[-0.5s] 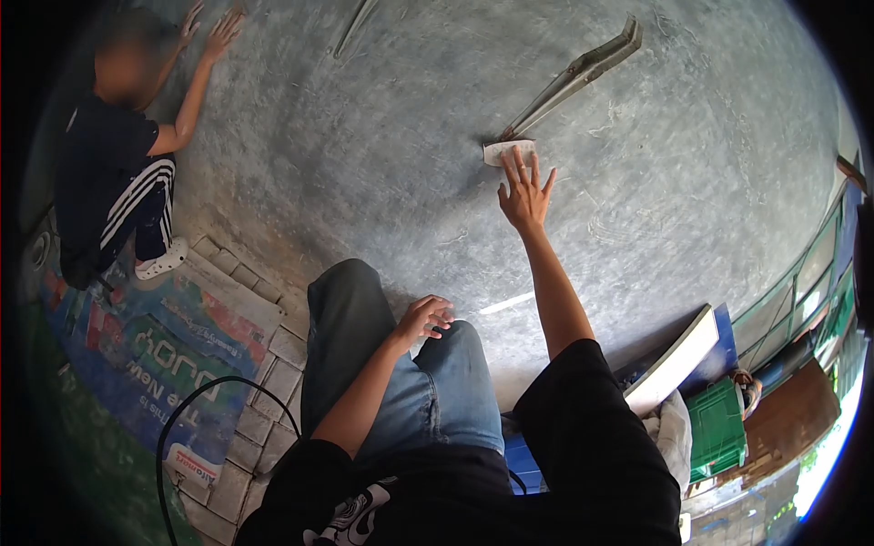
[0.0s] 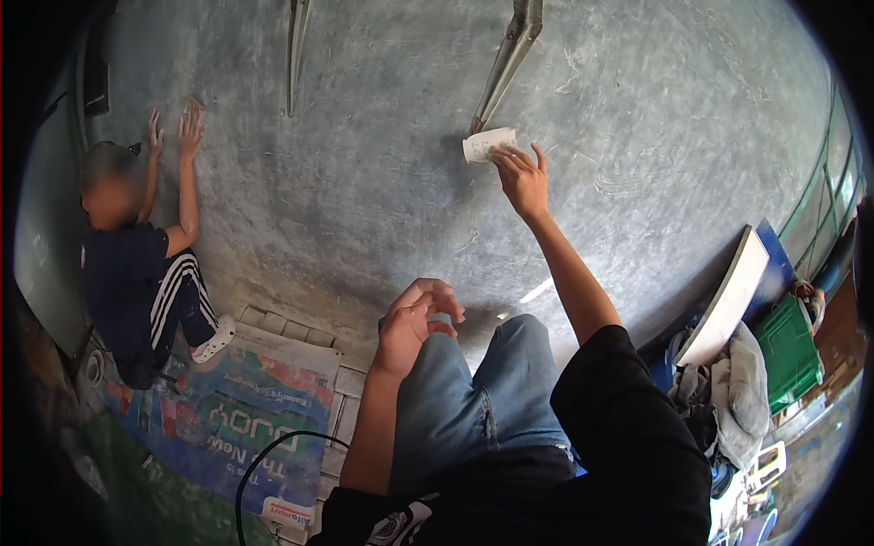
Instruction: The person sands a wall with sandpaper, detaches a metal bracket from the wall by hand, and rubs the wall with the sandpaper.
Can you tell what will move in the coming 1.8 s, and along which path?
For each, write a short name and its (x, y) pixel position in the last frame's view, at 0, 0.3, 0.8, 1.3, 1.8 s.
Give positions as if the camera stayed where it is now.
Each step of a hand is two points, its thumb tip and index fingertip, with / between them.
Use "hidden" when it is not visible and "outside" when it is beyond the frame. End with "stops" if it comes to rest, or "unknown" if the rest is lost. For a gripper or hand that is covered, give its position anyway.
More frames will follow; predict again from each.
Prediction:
reddish-brown sandpaper with white backing: (489, 145) (554, 193) (564, 286) (537, 347) (533, 347)
left hand: (418, 306)/(447, 292) (415, 313)/(437, 297) (479, 331)/(486, 318) (537, 357)/(522, 318) (535, 356)/(524, 327)
right hand: (503, 164)/(498, 158) (563, 201)/(561, 193) (588, 289)/(575, 278) (556, 353)/(555, 327) (537, 374)/(555, 332)

